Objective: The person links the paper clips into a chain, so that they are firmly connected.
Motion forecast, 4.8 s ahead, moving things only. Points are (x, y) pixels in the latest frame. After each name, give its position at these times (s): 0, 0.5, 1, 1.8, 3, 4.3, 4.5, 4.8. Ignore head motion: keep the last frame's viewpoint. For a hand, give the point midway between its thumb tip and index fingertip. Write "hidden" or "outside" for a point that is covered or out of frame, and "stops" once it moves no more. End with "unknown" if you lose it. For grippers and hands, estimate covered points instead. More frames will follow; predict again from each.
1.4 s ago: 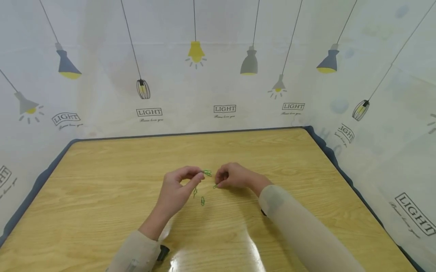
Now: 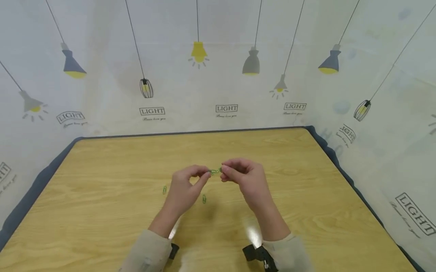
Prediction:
green paper clip chain: (212, 172) (210, 173) (208, 173) (208, 172) (199, 188) (194, 188) (194, 183) (190, 187)
green paper clip: (220, 169) (216, 171) (213, 173) (217, 170) (205, 170) (199, 166) (198, 165) (195, 165)
left hand: (212, 172) (209, 172) (210, 172) (207, 172) (203, 169) (197, 166) stops
right hand: (223, 165) (219, 166) (218, 167) (221, 167) (212, 168) (205, 197) (207, 198) (209, 199)

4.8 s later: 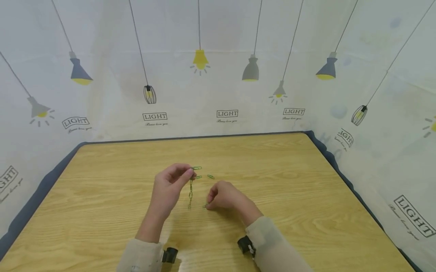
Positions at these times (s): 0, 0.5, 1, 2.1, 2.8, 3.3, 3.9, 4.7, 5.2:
green paper clip chain: (191, 189) (191, 189) (197, 191) (203, 191) (202, 193) (206, 191) (216, 189) (207, 190) (204, 190)
green paper clip: (206, 206) (216, 187) (217, 177) (213, 172) (214, 172) (217, 171) (216, 167) (216, 168) (210, 165)
left hand: (196, 169) (196, 169) (202, 173) (209, 172) (210, 173) (210, 172) (216, 169) (216, 168) (210, 167)
right hand: (210, 202) (216, 185) (217, 169) (217, 167) (218, 168) (221, 168) (220, 165) (220, 166) (217, 157)

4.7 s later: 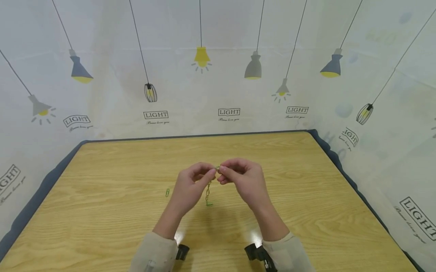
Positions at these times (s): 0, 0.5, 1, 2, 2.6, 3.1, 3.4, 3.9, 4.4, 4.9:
green paper clip chain: (208, 190) (205, 190) (196, 189) (199, 187) stops
green paper clip: (217, 168) (211, 166) (203, 164) (205, 163) (206, 163) (206, 164) (209, 165) (208, 166) (208, 166) hidden
green paper clip: (212, 176) (212, 176) (212, 176) (215, 176) (216, 178) (221, 173) (225, 164) (222, 155) (213, 153) (206, 163)
left hand: (217, 168) (211, 167) (202, 165) (204, 163) (204, 164) stops
right hand: (221, 166) (218, 157) (213, 170) (213, 176) (216, 178) (221, 172) (226, 162) (222, 152) (216, 156) (213, 164)

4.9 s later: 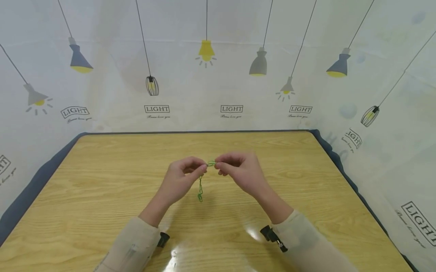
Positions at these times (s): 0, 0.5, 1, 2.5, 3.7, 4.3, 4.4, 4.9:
green paper clip chain: (201, 187) (201, 188) (201, 188) (209, 185) (199, 186) (193, 186) stops
green paper clip: (212, 162) (212, 165) (214, 166) (221, 163) (207, 158) (200, 160) (199, 160) (196, 158)
left hand: (208, 165) (210, 166) (211, 166) (214, 170) (206, 160) (200, 161) (199, 161) (195, 159)
right hand: (216, 162) (217, 164) (219, 165) (226, 163) (212, 155) (206, 157) (205, 159) (203, 168)

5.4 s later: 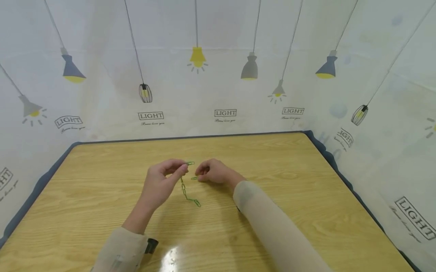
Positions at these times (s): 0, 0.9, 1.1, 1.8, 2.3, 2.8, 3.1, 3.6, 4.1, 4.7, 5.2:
green paper clip chain: (184, 190) (183, 190) (183, 191) (182, 191) (182, 193) (182, 195) (182, 195) (197, 202) (211, 179) (212, 181) (214, 182)
green paper clip: (190, 163) (187, 163) (187, 162) (186, 163) (188, 166) (188, 168) (190, 170) (207, 172) hidden hidden hidden
green paper clip: (195, 178) (195, 178) (195, 180) (198, 173) (208, 156) (235, 177) (252, 182) (228, 172) (215, 179) (218, 181) (223, 180)
left hand: (191, 164) (188, 164) (187, 163) (187, 164) (188, 166) (189, 169) (190, 171) (207, 173) (211, 180) (211, 180) (213, 183)
right hand: (199, 175) (199, 176) (199, 176) (202, 171) (209, 155) (237, 176) (252, 181) (230, 171) (219, 178) (223, 179) (226, 177)

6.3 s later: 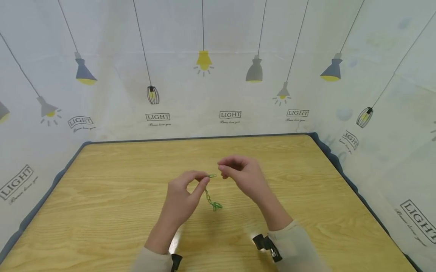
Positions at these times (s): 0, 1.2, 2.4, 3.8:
green paper clip chain: (211, 201) (184, 210) (183, 210) (196, 207)
green paper clip: (212, 176) (170, 194) (169, 197) (204, 184)
green paper clip: (169, 193) (169, 193) (172, 196) (215, 183)
left hand: (210, 177) (174, 192) (173, 193) (203, 182)
right hand: (219, 165) (180, 181) (177, 193) (217, 180)

